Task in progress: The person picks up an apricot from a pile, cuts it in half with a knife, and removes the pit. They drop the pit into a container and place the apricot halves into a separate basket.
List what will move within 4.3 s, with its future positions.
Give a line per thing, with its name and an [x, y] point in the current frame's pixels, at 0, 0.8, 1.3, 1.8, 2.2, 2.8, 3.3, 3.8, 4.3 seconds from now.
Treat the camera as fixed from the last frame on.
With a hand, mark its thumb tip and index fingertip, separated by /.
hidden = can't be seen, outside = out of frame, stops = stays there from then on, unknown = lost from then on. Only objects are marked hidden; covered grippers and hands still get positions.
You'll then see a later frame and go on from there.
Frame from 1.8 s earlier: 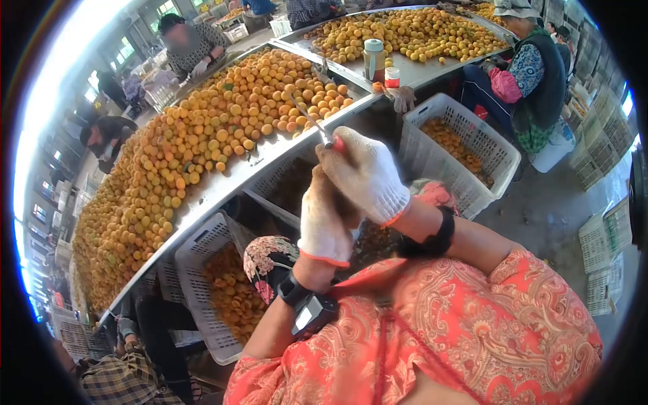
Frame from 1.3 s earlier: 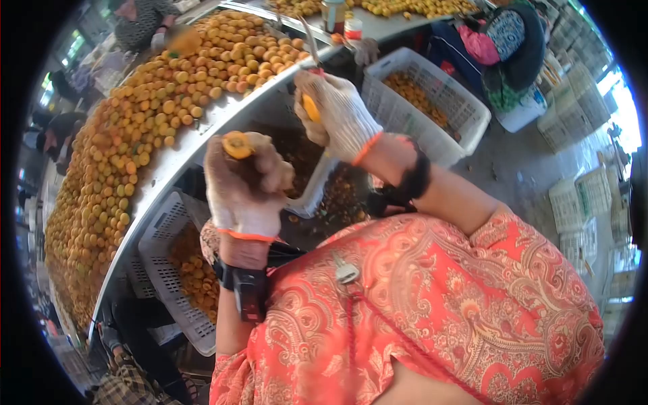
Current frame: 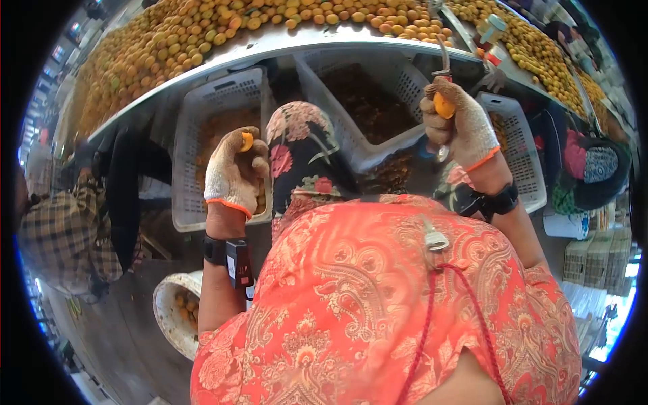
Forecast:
red-handled knife: [446, 69] [300, 23] [469, 90] [495, 121] [487, 102] [479, 105] [487, 94] [491, 98] [493, 108]
apricot half: [443, 104] [251, 111] hidden hidden hidden hidden hidden hidden hidden
yellow apricot: hidden hidden hidden hidden hidden [399, 21] [448, 30] [485, 64] [497, 71]
left hand: [236, 131]/[252, 131] [175, 252]/[175, 247] [219, 178]/[222, 173] [336, 56]/[342, 59] [389, 21]/[393, 25] [398, 33]/[401, 29] [449, 37]/[450, 25] [490, 71]/[483, 54] [503, 77]/[497, 59]
right hand: [440, 80]/[432, 92] [282, 43]/[284, 54] [460, 100]/[456, 106] [485, 126]/[483, 132] [479, 108]/[476, 113] [474, 110]/[471, 114] [484, 103]/[479, 108] [492, 110]/[486, 117] [493, 119]/[484, 127]

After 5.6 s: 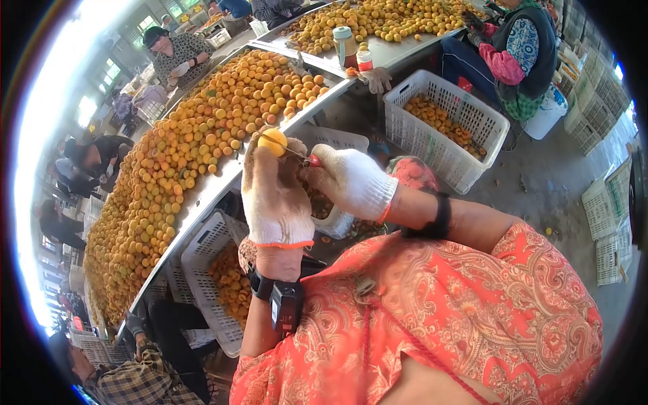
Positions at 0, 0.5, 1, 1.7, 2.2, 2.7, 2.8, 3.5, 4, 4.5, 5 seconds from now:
red-handled knife: [304, 157] [308, 163] [328, 140] [350, 114] [322, 144] [340, 128] [335, 135] [334, 131] [335, 137] [326, 143] [321, 147]
yellow apricot: [271, 143] [273, 150] [288, 157] [310, 166] [309, 162] [310, 166] [313, 164] [320, 164] [308, 165] [313, 167] [311, 170]
left hand: [257, 149]/[273, 135] [251, 147]/[280, 138] [325, 170]/[324, 151] [297, 163]/[315, 154] [306, 164]/[320, 147] [302, 164]/[316, 158] [308, 164]/[318, 154] [312, 165]/[325, 150] [296, 168]/[316, 161] [315, 170]/[318, 157] [311, 173]/[312, 158]
right hand: [308, 174]/[319, 167] [312, 182]/[322, 172] [318, 160]/[329, 163] [340, 144]/[340, 154] [327, 171]/[325, 150] [331, 152]/[340, 143] [329, 156]/[337, 153] [330, 157]/[332, 154] [328, 156]/[335, 158] [326, 169]/[335, 165] [324, 172]/[331, 167]

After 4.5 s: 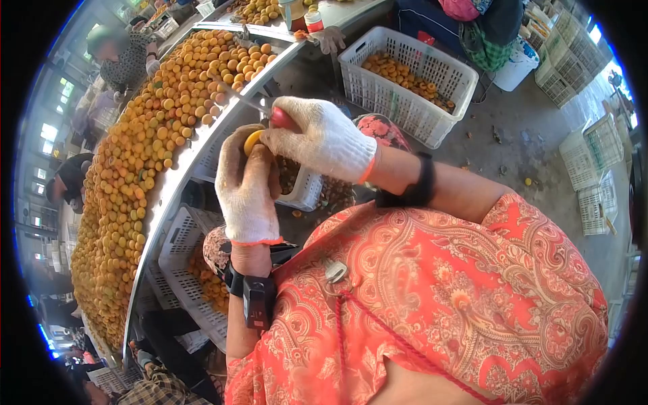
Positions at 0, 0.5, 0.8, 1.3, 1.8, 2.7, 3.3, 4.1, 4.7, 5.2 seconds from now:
red-handled knife: [265, 110] [261, 116] [261, 114] [260, 118] [264, 121] [267, 109] [267, 110] [274, 121] [274, 115] [255, 108]
left hand: [256, 145]/[259, 129] [254, 149]/[254, 132] [251, 150]/[250, 134] [255, 151]/[252, 137] [253, 152]/[258, 134] [246, 147]/[248, 137] [247, 148]/[250, 139] [260, 147]/[265, 140] [253, 146]/[255, 137] [253, 143]/[257, 131]
right hand: [268, 141]/[281, 134] [267, 145]/[277, 138] [266, 145]/[275, 139] [264, 147]/[273, 143] [268, 152]/[274, 150] [274, 141]/[278, 132] [274, 144]/[280, 138] [282, 145]/[285, 144] [281, 144]/[284, 142] [258, 132]/[269, 129]

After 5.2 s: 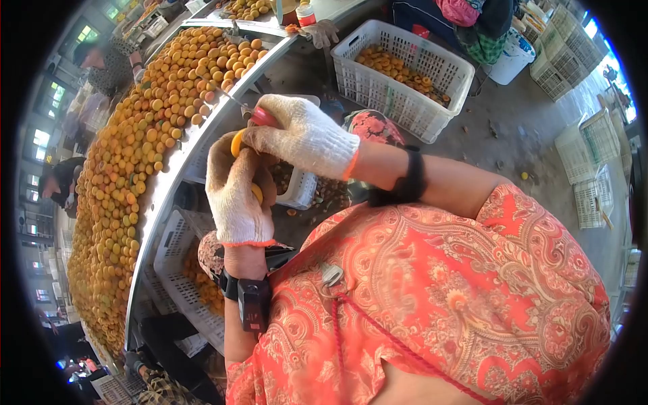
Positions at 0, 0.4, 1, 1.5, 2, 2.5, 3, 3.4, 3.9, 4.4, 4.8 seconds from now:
red-handled knife: [246, 109] [241, 100] [243, 90] [247, 95] [249, 115] [270, 126] [221, 128] [233, 116] [264, 126] [270, 116] [258, 93]
yellow apricot: [240, 143] hidden hidden hidden hidden hidden hidden [171, 208] hidden hidden hidden
yellow apricot: hidden hidden hidden hidden hidden hidden hidden hidden [216, 98] [224, 90] [224, 77]
left hand: [245, 148]/[249, 134] [227, 132]/[244, 122] [238, 124]/[258, 111] [260, 118]/[289, 112] [270, 111]/[290, 127] [260, 127]/[276, 118] [219, 144]/[240, 157] [173, 207]/[171, 199] [163, 138]/[164, 121] [229, 89]/[232, 88] [220, 76]/[220, 68]
right hand: [249, 136]/[261, 131] [244, 121]/[260, 119] [244, 130]/[272, 111] [266, 128]/[286, 110] [289, 147]/[289, 117] [287, 147]/[280, 130] [230, 146]/[234, 132] [240, 132]/[242, 125] [268, 136]/[270, 132] [274, 124]/[279, 122] [260, 105]/[263, 104]

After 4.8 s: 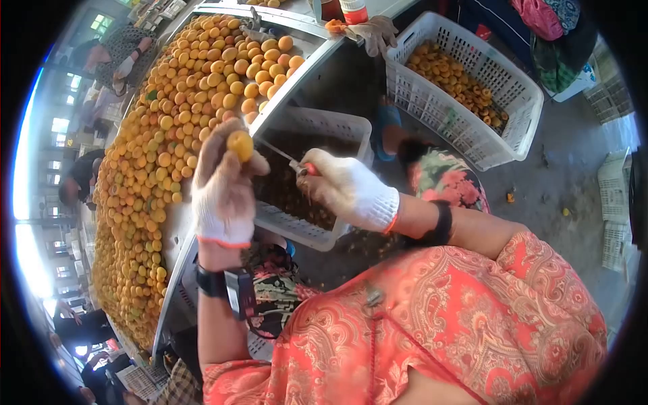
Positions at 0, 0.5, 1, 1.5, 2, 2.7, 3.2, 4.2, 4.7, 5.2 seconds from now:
red-handled knife: [297, 163] [284, 255] [293, 289] [295, 275] [304, 269] [304, 271] [308, 272] [257, 327] [270, 295] [248, 281]
yellow apricot: [240, 145] [226, 256] [235, 304] [251, 279] [259, 288] [286, 299] [301, 306] hidden hidden [254, 296]
left hand: [232, 153]/[231, 122] [227, 271]/[212, 227] [236, 318]/[216, 272] [218, 299]/[257, 247] [218, 304]/[272, 263] [314, 306]/[296, 260] [273, 314]/[291, 303] [250, 305]/[273, 301] [265, 276]/[290, 289] [255, 311]/[276, 317]
right hand: [301, 187]/[306, 180] [293, 279]/[303, 265] [301, 315]/[313, 296] [298, 298]/[309, 272] [306, 294]/[320, 269] [300, 320]/[304, 286] [304, 295]/[306, 295] [264, 341]/[254, 324] [289, 307]/[275, 300] [251, 294]/[259, 283]

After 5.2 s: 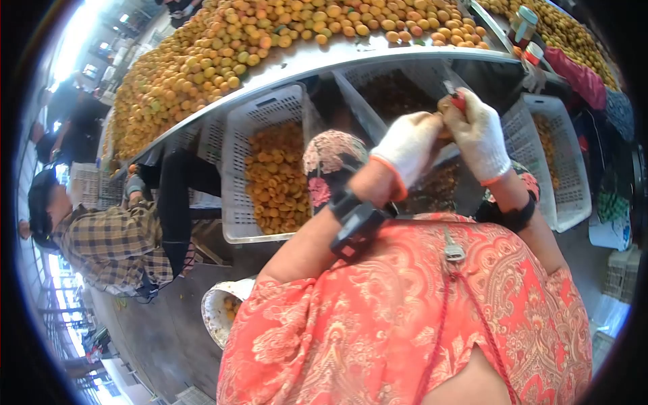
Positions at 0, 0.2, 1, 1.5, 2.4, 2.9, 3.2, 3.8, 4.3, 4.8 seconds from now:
red-handled knife: [453, 93] [462, 76] [474, 119] [483, 115] [494, 115] [490, 122] [485, 119] [475, 117] [478, 126] [521, 115]
yellow apricot: [444, 105] [424, 117] hidden hidden hidden hidden hidden hidden hidden hidden
orange apricot: hidden hidden hidden [448, 39] [481, 79] [488, 87] [488, 81] [478, 87] [469, 92] hidden
left hand: [442, 112]/[450, 132] [413, 107]/[421, 119] [424, 24]/[425, 20] [449, 40]/[451, 41] [484, 90]/[479, 70] [496, 94]/[484, 71] [485, 77]/[486, 74] [469, 69]/[480, 87] [456, 76]/[476, 90] [513, 157]/[511, 126]
right hand: [445, 102]/[451, 104] [448, 91]/[454, 92] [472, 129]/[474, 131] [482, 125]/[483, 128] [489, 132]/[490, 129] [481, 136]/[490, 138] [478, 134]/[486, 138] [474, 135]/[485, 126] [481, 143]/[486, 137] [512, 134]/[496, 133]

